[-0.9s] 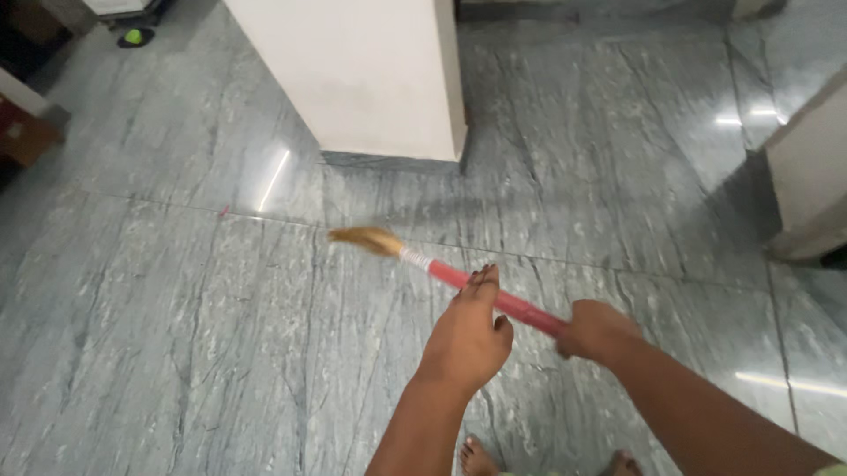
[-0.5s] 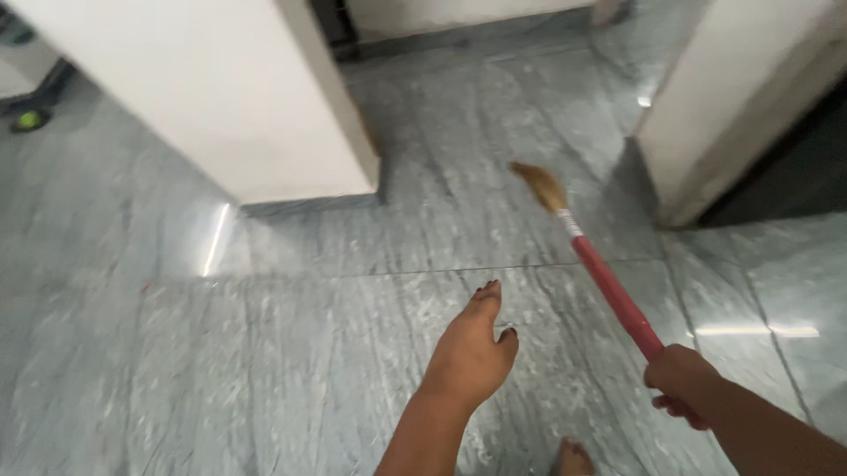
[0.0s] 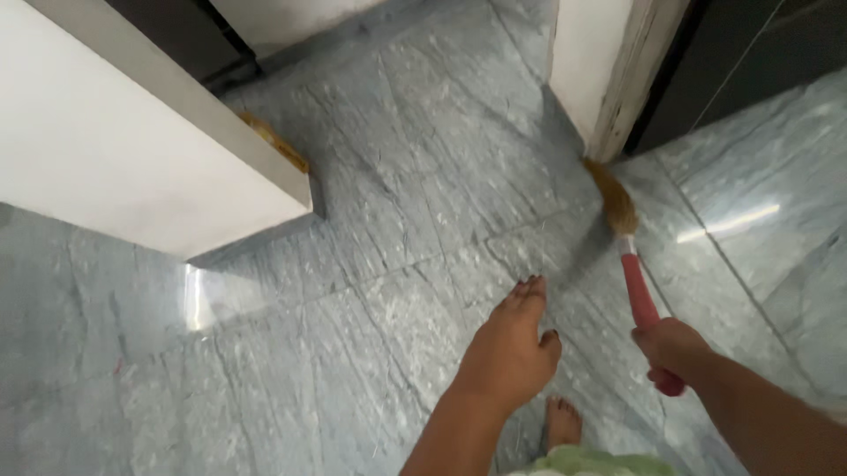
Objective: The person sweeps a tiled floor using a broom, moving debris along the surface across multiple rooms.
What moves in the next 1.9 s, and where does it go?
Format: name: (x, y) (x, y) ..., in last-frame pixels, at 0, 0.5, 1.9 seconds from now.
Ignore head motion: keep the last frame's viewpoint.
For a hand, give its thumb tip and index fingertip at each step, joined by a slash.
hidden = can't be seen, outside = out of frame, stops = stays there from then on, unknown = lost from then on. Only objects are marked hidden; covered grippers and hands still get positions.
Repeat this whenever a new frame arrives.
grass broom with red handle: (633, 272) (617, 284) (349, 356)
left hand: (551, 334)/(537, 280) (492, 382)/(476, 328) (322, 459)/(308, 412)
right hand: (641, 329)/(652, 345) (611, 372)/(621, 373) (465, 424)/(454, 387)

